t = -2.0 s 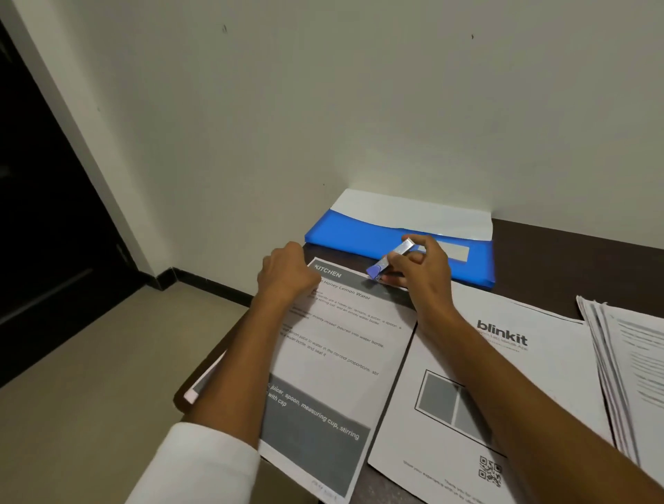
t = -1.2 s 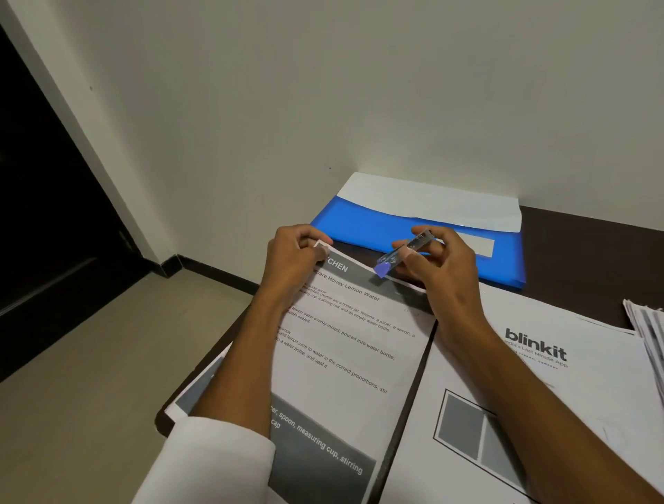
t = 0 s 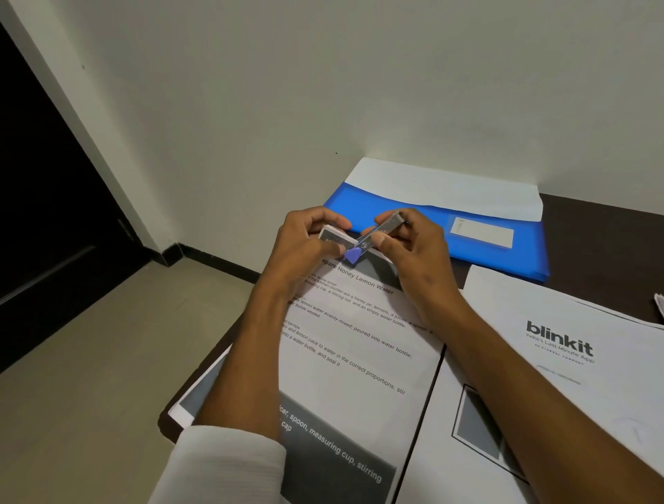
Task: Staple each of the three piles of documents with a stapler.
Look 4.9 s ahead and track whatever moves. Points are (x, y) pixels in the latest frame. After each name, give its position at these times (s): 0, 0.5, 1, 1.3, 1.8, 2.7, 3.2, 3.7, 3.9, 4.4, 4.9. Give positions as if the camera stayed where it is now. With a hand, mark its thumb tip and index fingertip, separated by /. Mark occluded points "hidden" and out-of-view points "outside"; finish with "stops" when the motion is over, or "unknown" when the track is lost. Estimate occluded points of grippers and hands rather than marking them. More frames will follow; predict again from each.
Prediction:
small silver stapler with blue tip: (373, 237) (370, 235) (375, 236) (378, 235) (452, 202) outside outside outside outside outside outside
document pile with KITCHEN header: (332, 362) (329, 362) (331, 362) (332, 361) (329, 355) (289, 313) stops
white document pile with small print: (660, 303) (660, 303) (660, 303) (660, 303) (660, 303) outside outside outside outside outside outside
left hand: (342, 252)/(344, 228) (345, 263)/(354, 236) (358, 259)/(353, 243) (360, 261)/(356, 237) (340, 264)/(352, 233) outside outside outside outside outside outside
right hand: (376, 232)/(380, 222) (374, 230)/(377, 221) (376, 233)/(379, 223) (378, 232)/(382, 222) (458, 202)/(464, 177) outside outside outside outside outside outside

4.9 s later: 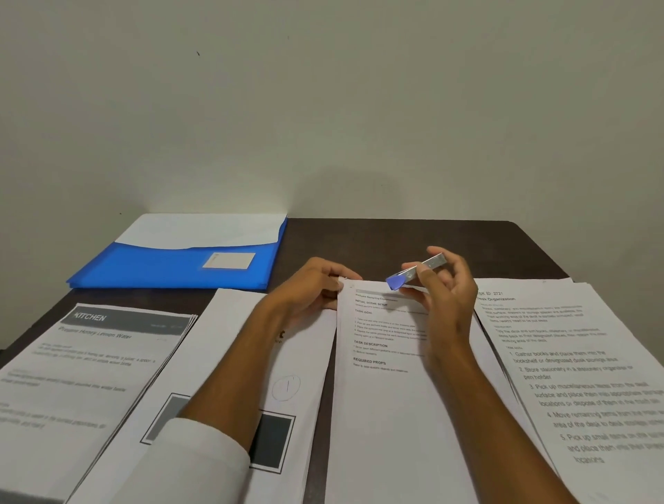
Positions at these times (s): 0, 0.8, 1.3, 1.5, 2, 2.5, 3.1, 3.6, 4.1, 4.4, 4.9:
small silver stapler with blue tip: (416, 271) (394, 261) (389, 259) (390, 259) (393, 264) (383, 270) (382, 268) (383, 266) (527, 253) (605, 287) (646, 323)
white document pile with small print: (415, 390) (409, 382) (411, 385) (412, 384) (411, 385) (409, 385) (408, 387) (409, 387) (403, 397) (381, 390) (381, 390)
document pile with large numbered list: (576, 379) (576, 379) (576, 379) (576, 379) (576, 379) (576, 379) (576, 379) (576, 379) (576, 379) (576, 379) (557, 382)
left hand: (341, 283)/(359, 286) (345, 287)/(356, 274) (347, 289)/(352, 281) (347, 293)/(353, 280) (348, 295)/(354, 283) (352, 292)/(355, 276) (378, 294)/(367, 289) (374, 297)/(367, 282) (374, 290)/(376, 288) (422, 292)/(421, 268) (466, 309)/(473, 282)
right hand: (420, 266)/(432, 251) (397, 253)/(404, 241) (394, 254)/(399, 240) (393, 254)/(399, 239) (400, 263)/(400, 247) (388, 268)/(388, 252) (384, 267)/(384, 255) (383, 261)/(388, 244) (534, 251)/(540, 238) (614, 284)/(626, 274) (662, 321)/(644, 318)

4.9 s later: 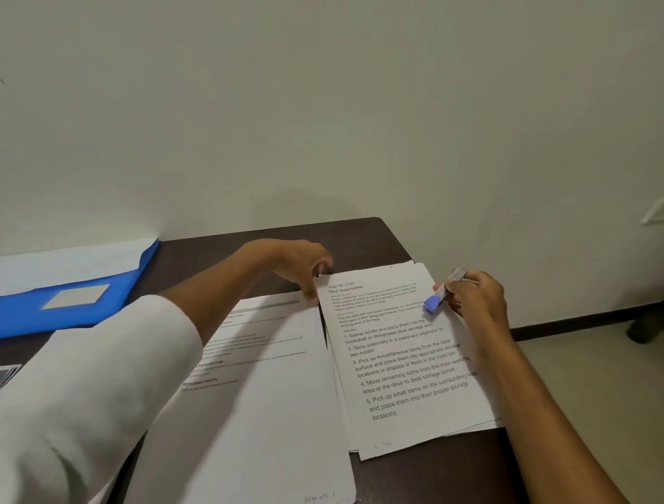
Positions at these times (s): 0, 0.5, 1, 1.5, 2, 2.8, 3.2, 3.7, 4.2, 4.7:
small silver stapler with blue tip: (444, 290) (443, 291) (448, 291) (448, 296) (449, 295) (361, 262) (356, 266) (353, 268) (349, 271) (347, 272)
document pile with large numbered list: (405, 353) (406, 354) (408, 357) (407, 365) (411, 376) (414, 366) (412, 366) (409, 365) (407, 363) (405, 360)
left hand: (314, 304)/(325, 278) (323, 299)/(333, 274) (325, 291)/(342, 264) (321, 290)/(343, 277) (327, 288)/(335, 290) (329, 288)/(334, 288) (323, 285)/(334, 289) (327, 287)/(332, 287) stops
right hand: (449, 286)/(446, 286) (447, 291)/(444, 286) (448, 284)/(457, 272) (451, 289)/(458, 276) (450, 286)/(460, 275) (370, 262)/(367, 245) (366, 265)/(362, 248) (360, 265)/(356, 248) (355, 268)/(351, 249) (353, 268)/(349, 251)

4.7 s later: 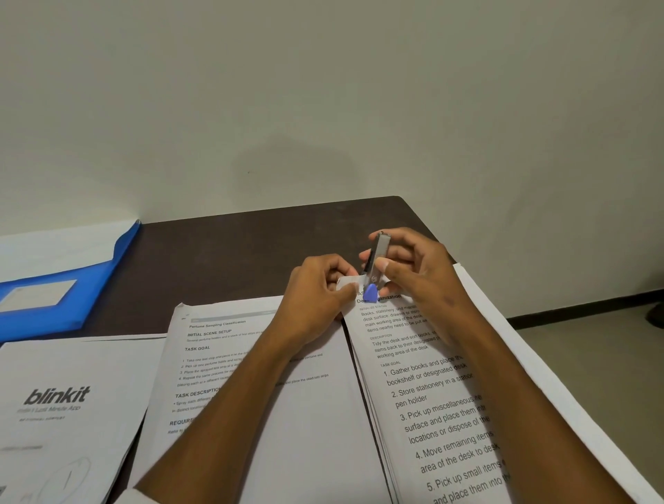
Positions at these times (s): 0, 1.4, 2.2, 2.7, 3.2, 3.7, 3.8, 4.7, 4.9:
small silver stapler with blue tip: (375, 266) (377, 261) (403, 257) (392, 244) (268, 338) (267, 356) stops
white document pile with small print: (259, 407) (259, 407) (259, 407) (259, 407) (294, 418) (292, 421) (295, 414) (306, 393) (306, 393)
document pile with large numbered list: (467, 393) (466, 393) (469, 392) (458, 352) stops
left hand: (353, 284)/(355, 282) (373, 294)/(358, 295) (355, 291)/(358, 281) (327, 281)/(330, 263) (164, 318)/(166, 313) (198, 293)/(195, 307) (200, 308)/(198, 299) (84, 330)/(99, 307) (53, 381)/(70, 336)
right hand: (383, 262)/(377, 240) (382, 257)/(376, 246) (413, 251)/(411, 234) (408, 236)/(406, 210) (288, 326)/(286, 294) (284, 341)/(287, 311) (281, 344)/(287, 314) (292, 346)/(290, 315) (289, 345)/(289, 315)

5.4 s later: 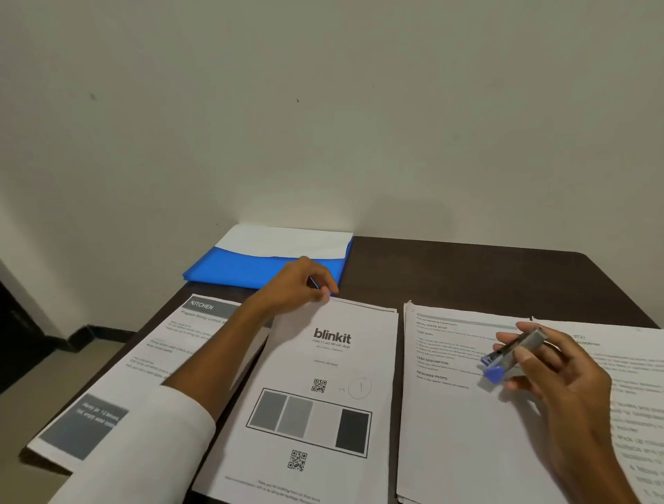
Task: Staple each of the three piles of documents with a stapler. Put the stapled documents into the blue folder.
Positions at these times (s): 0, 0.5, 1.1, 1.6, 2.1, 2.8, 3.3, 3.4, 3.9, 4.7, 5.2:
small silver stapler with blue tip: (514, 353) (505, 353) (469, 291) (422, 260) (417, 253) stops
document pile with KITCHEN header: (150, 369) (150, 369) (150, 369) (150, 369) (150, 369) (150, 369) (150, 369) (150, 369) (199, 377) (176, 308) (325, 378)
blinkit printed paper pile: (314, 395) (331, 396) stops
left hand: (326, 294)/(335, 295) (325, 286)/(334, 284) (455, 301)/(451, 289) (413, 266)/(414, 256) (410, 256)/(405, 247) (397, 261)/(393, 241) (369, 295)/(364, 271) (301, 305)/(298, 281) (139, 351)/(131, 336) (95, 280)/(96, 272) (276, 344)/(281, 333)
right hand: (523, 348)/(527, 327) (511, 347)/(516, 337) (474, 299)/(480, 284) (429, 267)/(431, 260) (426, 261)/(425, 251) (491, 283)/(505, 261) (469, 360)/(478, 330) (399, 364)/(407, 334) (232, 366)/(242, 349) (221, 328)/(249, 303) (368, 364)/(383, 344)

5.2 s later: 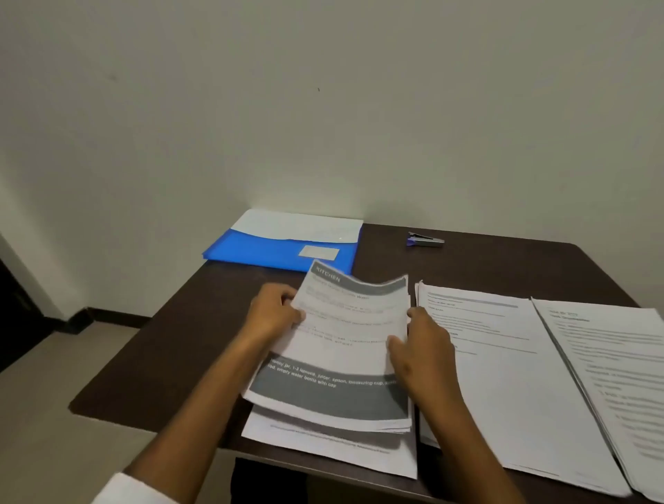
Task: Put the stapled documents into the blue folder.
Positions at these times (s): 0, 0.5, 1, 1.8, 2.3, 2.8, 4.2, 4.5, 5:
document pile with KITCHEN header: (342, 348) (329, 356) (338, 260) (440, 353) (414, 359) (422, 290) (556, 383) (577, 306) (570, 283)
blinkit printed paper pile: (337, 444) (325, 453) (348, 378) (480, 442) hidden hidden hidden hidden hidden
white document pile with small print: (503, 374) (503, 374) (503, 374) (503, 374) (469, 463) (506, 421) hidden hidden hidden
document pile with large numbered list: (617, 385) (617, 385) (617, 385) (617, 385) (617, 385) (617, 385) outside hidden hidden
left hand: (301, 315)/(305, 304) (291, 310)/(289, 314) (307, 219)/(313, 211) (417, 318)/(422, 306) (415, 319)/(424, 321) (457, 252)/(469, 238) (556, 334)/(569, 334) (593, 259)/(589, 244) (573, 276)/(591, 262)
right hand: (389, 331)/(401, 314) (383, 336)/(396, 321) (409, 285)/(430, 263) (547, 364)/(562, 344) (520, 365)/(530, 341) (548, 298)/(570, 278) outside outside outside

